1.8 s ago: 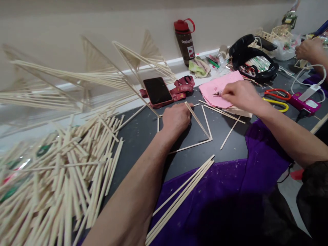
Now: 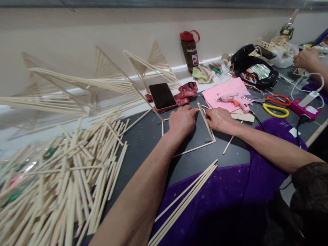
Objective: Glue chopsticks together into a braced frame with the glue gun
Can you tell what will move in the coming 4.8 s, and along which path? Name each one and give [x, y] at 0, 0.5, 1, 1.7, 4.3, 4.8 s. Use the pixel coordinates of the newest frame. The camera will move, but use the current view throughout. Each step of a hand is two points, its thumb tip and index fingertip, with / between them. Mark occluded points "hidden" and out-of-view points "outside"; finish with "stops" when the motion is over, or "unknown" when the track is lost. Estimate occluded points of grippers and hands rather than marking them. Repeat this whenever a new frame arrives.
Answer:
left hand: [193, 114]/[198, 112] [193, 114]/[198, 112] [192, 113]/[198, 111] [192, 113]/[198, 111] [197, 106]/[199, 107] [196, 107]/[198, 106]
right hand: [206, 119]/[208, 118] [206, 120]/[208, 119] [205, 119]/[207, 119] [207, 119]/[207, 119] [212, 110]/[210, 111] [206, 109]/[203, 110]

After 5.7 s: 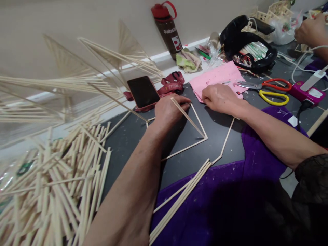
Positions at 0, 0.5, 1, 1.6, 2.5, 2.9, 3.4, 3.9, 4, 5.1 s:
bunch of wooden chopsticks: [181, 200] [181, 200] [181, 200] [181, 200] [181, 200] [181, 200] [181, 200] [181, 200] [184, 199] [184, 168]
left hand: [186, 105]/[189, 101] [187, 103]/[190, 102] [186, 104]/[189, 101] [182, 99]/[187, 96] [78, 172]/[105, 156] [168, 192]/[182, 184] [152, 199]/[167, 189] [146, 196]/[159, 184] [145, 197]/[159, 185] [166, 196]/[176, 182]
right hand: [208, 99]/[204, 100] [199, 109]/[198, 110] [199, 108]/[197, 109] [199, 108]/[198, 109] [206, 82]/[207, 87] [219, 51]/[216, 58] outside/[240, 37] [198, 170]/[219, 163] [204, 167]/[215, 164] [195, 162]/[203, 161]

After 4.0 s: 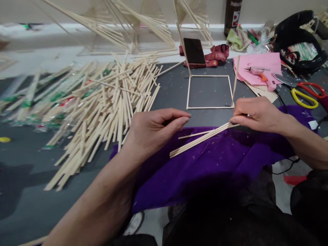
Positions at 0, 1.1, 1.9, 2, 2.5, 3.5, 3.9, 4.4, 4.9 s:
bunch of wooden chopsticks: [202, 139] [207, 120] [175, 106] [176, 104] [178, 104] [184, 91] [205, 113] [226, 91] [247, 72]
wooden chopsticks: [200, 134] [200, 134] [211, 120] [212, 111] [192, 98] [185, 91] [204, 114] [188, 109] [217, 154]
left hand: [185, 118]/[190, 120] [198, 125]/[202, 123] [182, 103]/[186, 100] [182, 105]/[186, 101] [185, 101]/[188, 99] [202, 97]/[199, 100] [220, 122]/[217, 124] [207, 116]/[207, 119] [208, 144]/[214, 137]
right hand: [230, 119]/[235, 124] [222, 115]/[224, 120] [232, 121]/[232, 123] [234, 122]/[233, 125] [215, 128]/[213, 128] [209, 105]/[211, 111] [201, 108]/[209, 112] [219, 71]/[224, 88] [240, 52]/[248, 71]

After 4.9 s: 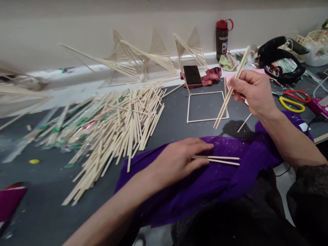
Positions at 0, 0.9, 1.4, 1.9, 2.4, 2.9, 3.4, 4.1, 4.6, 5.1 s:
pink glue gun: [253, 86] [253, 86] [253, 86] [253, 86] [253, 86] [253, 86] [253, 86] [254, 87] [253, 86] [263, 73]
bunch of wooden chopsticks: [232, 87] [213, 105] [216, 104] [218, 105] [177, 80] [179, 82] [163, 72] [167, 77] [169, 80] [174, 89]
wooden chopsticks: [214, 159] [207, 157] stops
left hand: [206, 151]/[212, 145] [218, 123]/[219, 124] [220, 122]/[221, 124] [221, 120]/[221, 124] [197, 93]/[198, 95] [204, 102]/[202, 100] [197, 94]/[196, 92] [191, 90]/[191, 90] [194, 91]/[190, 93] [192, 96]/[190, 98]
right hand: [223, 74]/[233, 86] [207, 108]/[213, 114] [213, 110]/[214, 114] [216, 108]/[216, 113] [210, 114]/[212, 123] [208, 121]/[211, 128] [225, 111]/[227, 118] [259, 92]/[258, 98] [254, 91]/[259, 96] [262, 80]/[263, 84]

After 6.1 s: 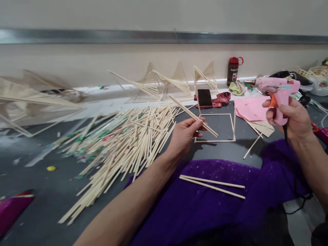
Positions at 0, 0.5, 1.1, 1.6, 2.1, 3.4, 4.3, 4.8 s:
pink glue gun: [278, 89] [243, 121] [239, 127] [238, 127] [237, 129] stops
bunch of wooden chopsticks: [194, 116] [179, 110] [181, 112] [181, 111] [182, 111] [182, 112] [184, 114] [186, 114]
left hand: [207, 120]/[204, 121] [192, 112]/[190, 114] [190, 113]/[191, 115] [192, 113]/[191, 116] [191, 113]/[192, 115] [192, 112]/[191, 115] [193, 115]/[192, 117] [196, 116]/[194, 118]
right hand: [272, 106]/[270, 101] [241, 133]/[238, 137] [238, 141]/[246, 151] [237, 141]/[245, 150] [238, 141]/[241, 144] [238, 142]/[239, 143] [236, 145]/[239, 146] [235, 144]/[237, 144]

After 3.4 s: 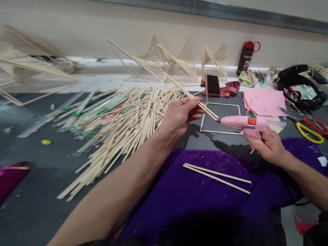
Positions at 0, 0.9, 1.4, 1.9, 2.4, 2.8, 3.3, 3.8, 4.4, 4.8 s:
pink glue gun: [249, 124] [248, 124] [248, 124] [249, 122] [249, 123] [248, 123] [246, 125] [247, 125] [242, 128] [241, 128]
left hand: [202, 99]/[200, 102] [202, 102]/[201, 104] [205, 104]/[203, 105] [203, 101]/[202, 103] [199, 101]/[200, 103] [199, 101]/[200, 103] [197, 101]/[199, 102] [205, 102]/[204, 105] stops
right hand: [248, 137]/[249, 138] [245, 139]/[247, 140] [245, 138]/[246, 138] [246, 136]/[245, 136] [247, 136]/[246, 136] [246, 137]/[247, 139] [244, 137]/[246, 139] [244, 139]/[246, 140] [243, 141]/[246, 142] [242, 142]/[245, 143]

